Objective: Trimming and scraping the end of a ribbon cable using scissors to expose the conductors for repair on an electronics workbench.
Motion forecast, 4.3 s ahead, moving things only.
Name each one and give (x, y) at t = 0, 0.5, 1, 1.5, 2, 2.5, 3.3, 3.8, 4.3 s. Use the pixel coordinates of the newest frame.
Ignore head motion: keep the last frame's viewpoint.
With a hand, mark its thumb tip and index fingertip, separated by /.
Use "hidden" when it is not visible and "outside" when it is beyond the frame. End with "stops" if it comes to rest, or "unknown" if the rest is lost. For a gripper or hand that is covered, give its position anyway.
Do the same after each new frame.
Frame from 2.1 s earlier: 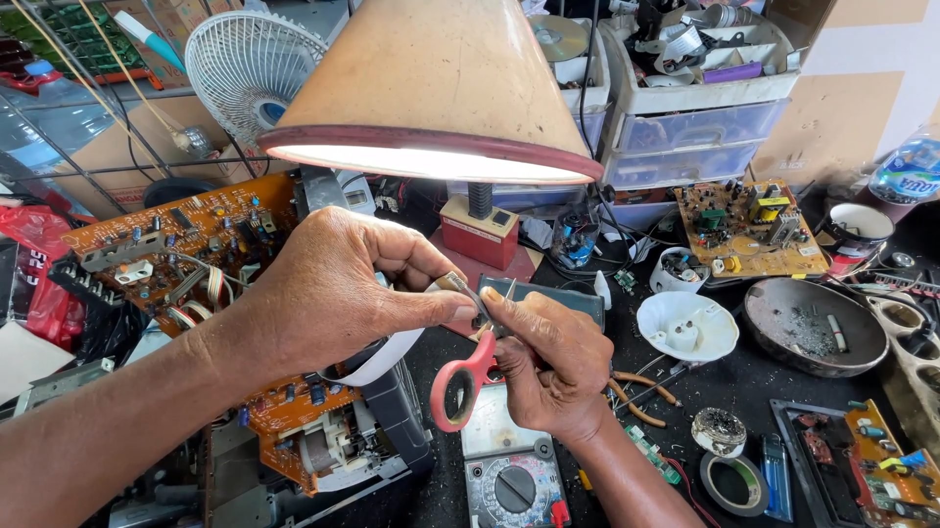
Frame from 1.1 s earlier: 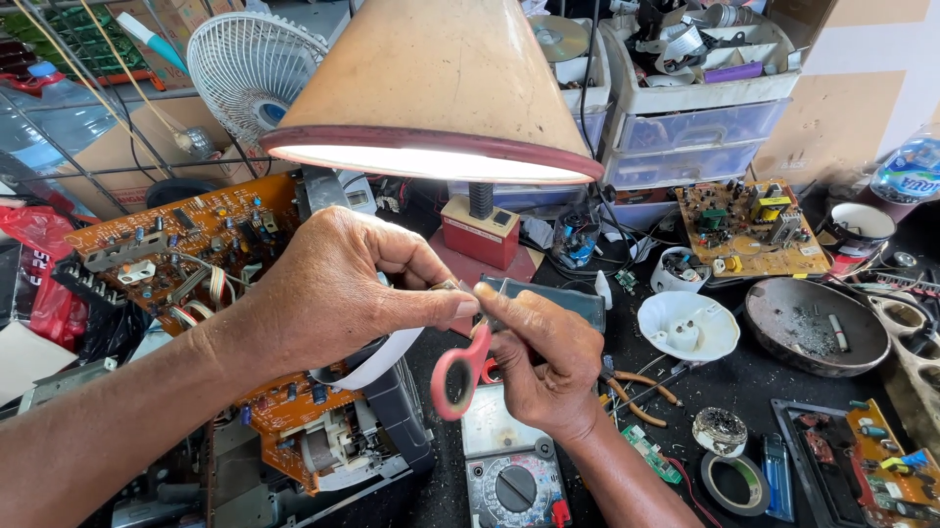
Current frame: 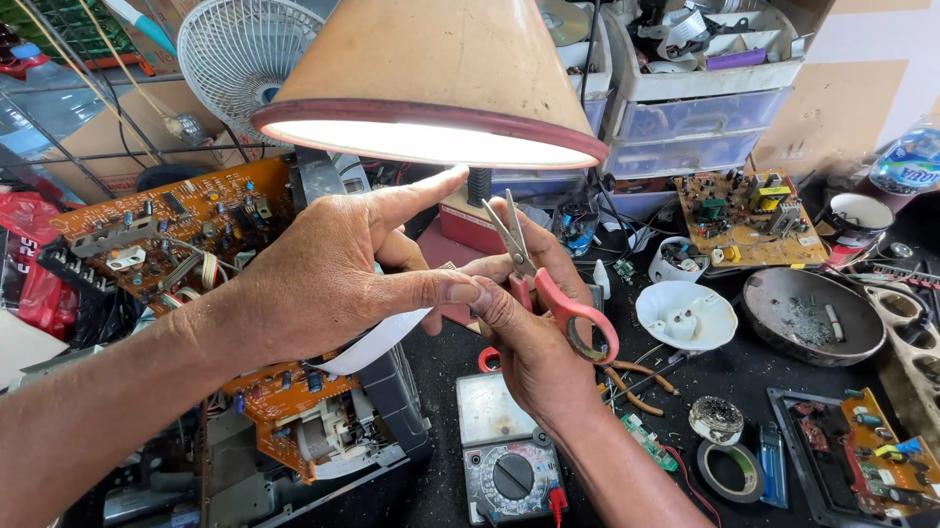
red-handled scissors: (543, 283) (559, 281) (569, 290) (510, 349) (504, 346) (501, 349) (510, 294) (504, 350) (493, 404)
white flat ribbon cable: (385, 336) (402, 328) (403, 331) (403, 337) (397, 340) stops
left hand: (476, 290)/(470, 163) (460, 274)/(457, 302) (466, 275)/(470, 296) (471, 275)/(479, 291) (474, 288)/(471, 296) (481, 295)/(475, 301) (466, 283)/(472, 306) (468, 282)/(464, 311) (465, 281)/(466, 300)
right hand: (470, 286)/(497, 205) (492, 280)/(518, 212) (521, 273)/(536, 210) (485, 333)/(494, 287) (491, 325)/(496, 281) (489, 319)/(498, 284) (506, 295)/(498, 229) (487, 377)/(477, 298) (500, 431)/(490, 391)

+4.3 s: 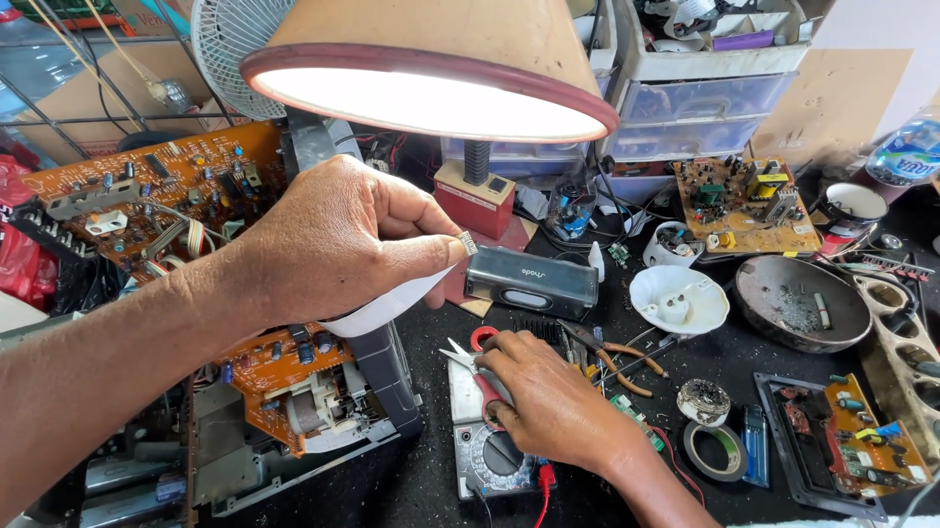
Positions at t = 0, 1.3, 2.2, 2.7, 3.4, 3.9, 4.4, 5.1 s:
red-handled scissors: (482, 383) (542, 320) (494, 309) (490, 307) stops
left hand: (458, 253)/(459, 273) (454, 248)/(455, 272) (457, 253)/(464, 285) stops
right hand: (488, 409)/(479, 369) (530, 372)/(521, 286) (473, 380)/(463, 278) (468, 373)/(460, 277) (480, 371)/(456, 277) (462, 372)/(458, 274) (464, 373)/(458, 281) (461, 371)/(454, 291)

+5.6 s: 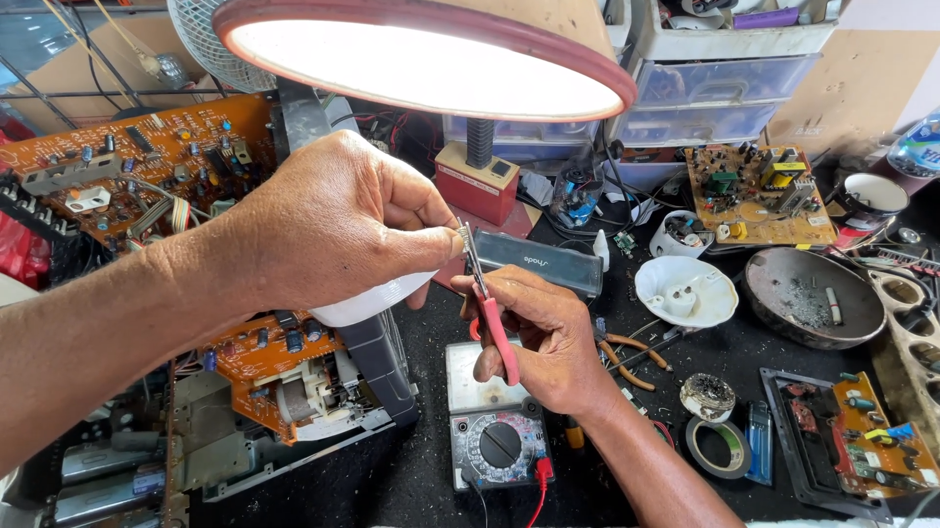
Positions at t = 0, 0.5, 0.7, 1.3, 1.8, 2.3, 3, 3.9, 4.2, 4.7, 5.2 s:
right hand: (460, 345)/(451, 282) (473, 376)/(453, 272) (466, 375)/(454, 274) (460, 357)/(451, 281) (458, 363)/(450, 274) (456, 356)/(450, 279) (445, 357)/(446, 282) (450, 354)/(448, 278) stops

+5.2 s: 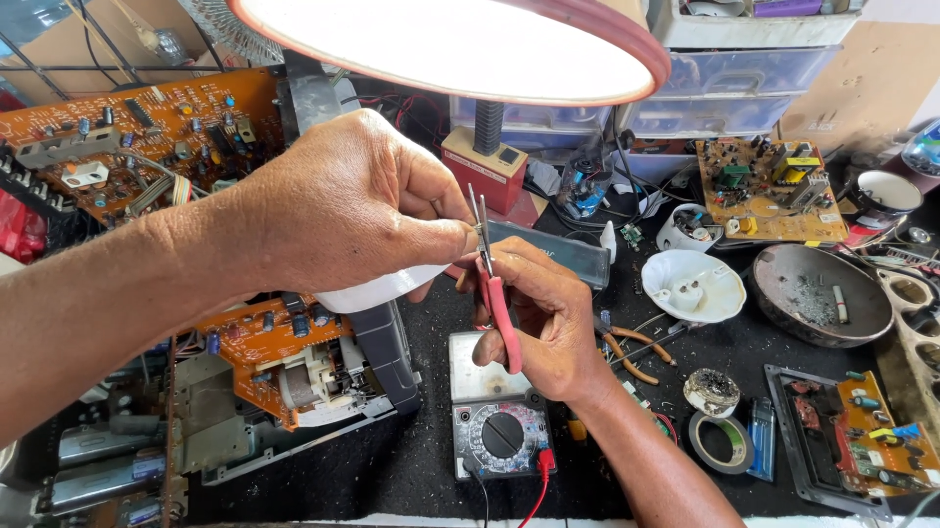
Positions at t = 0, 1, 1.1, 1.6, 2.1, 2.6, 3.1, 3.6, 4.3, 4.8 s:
red-handled scissors: (493, 283) (575, 245) (572, 242) (498, 285) (492, 280) (489, 278) (507, 279) (490, 274) (491, 276) (508, 274)
left hand: (468, 241)/(464, 274) (480, 223)/(475, 268) (479, 218)/(477, 264) (476, 212)/(490, 234) (477, 231)/(490, 239) (490, 229)/(491, 234) (468, 214)/(481, 223) (478, 217)/(489, 229) (483, 228)/(494, 229) (486, 230)/(490, 217)
right hand: (462, 350)/(461, 263) (528, 278)/(566, 225) (520, 278)/(565, 206) (452, 328)/(505, 227) (445, 322)/(498, 216) (437, 323)/(496, 217) (454, 322)/(519, 222) (441, 317)/(496, 212) (438, 321)/(498, 215) (451, 321)/(529, 214)

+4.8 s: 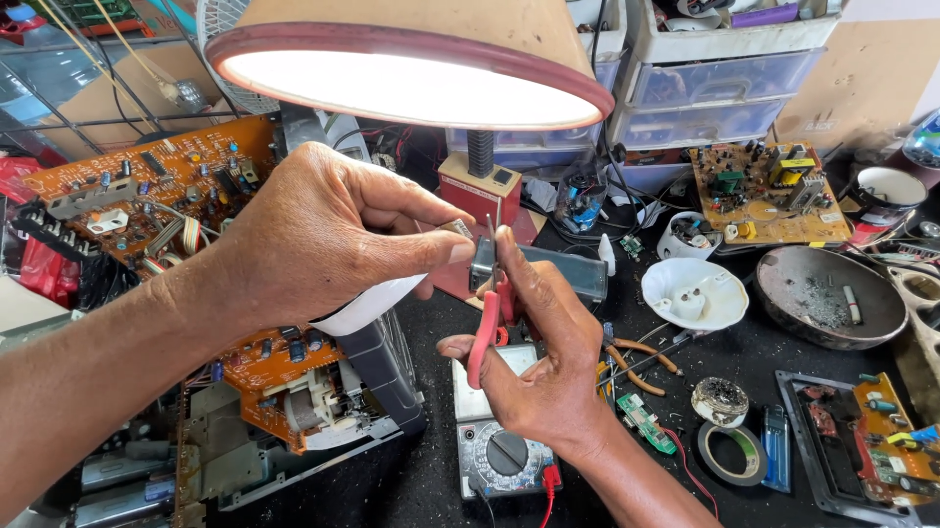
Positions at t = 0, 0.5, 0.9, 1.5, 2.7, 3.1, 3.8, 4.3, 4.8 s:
red-handled scissors: (492, 293) (478, 298) (522, 274) (493, 286) (476, 291) (502, 286) (474, 296) stops
left hand: (466, 252)/(471, 240) (462, 253)/(470, 249) (465, 243)/(466, 253) (436, 223)/(452, 247) (456, 235)/(457, 239) (457, 238)/(456, 238) (457, 250)/(459, 248) stops
right hand: (441, 341)/(507, 236) (434, 340)/(478, 244) (469, 313)/(541, 213) (451, 335)/(495, 235) (431, 340)/(474, 236) (451, 333)/(509, 231) (438, 344)/(468, 242) stops

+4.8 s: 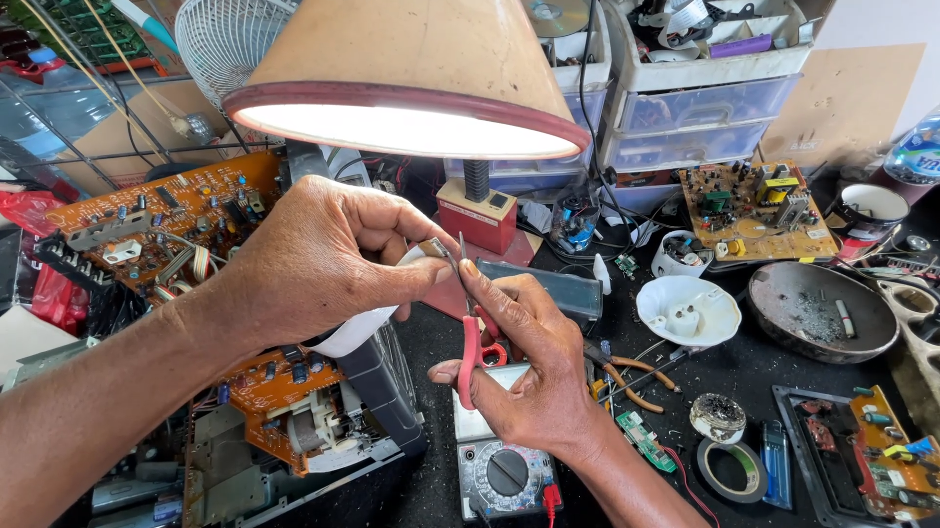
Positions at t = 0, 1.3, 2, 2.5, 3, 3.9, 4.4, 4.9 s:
right hand: (432, 369)/(464, 267) (439, 364)/(468, 271) (450, 359)/(462, 273) (439, 355)/(484, 268) (430, 358)/(459, 270) (428, 355)/(461, 272) (429, 359)/(458, 272) (442, 355)/(467, 273)

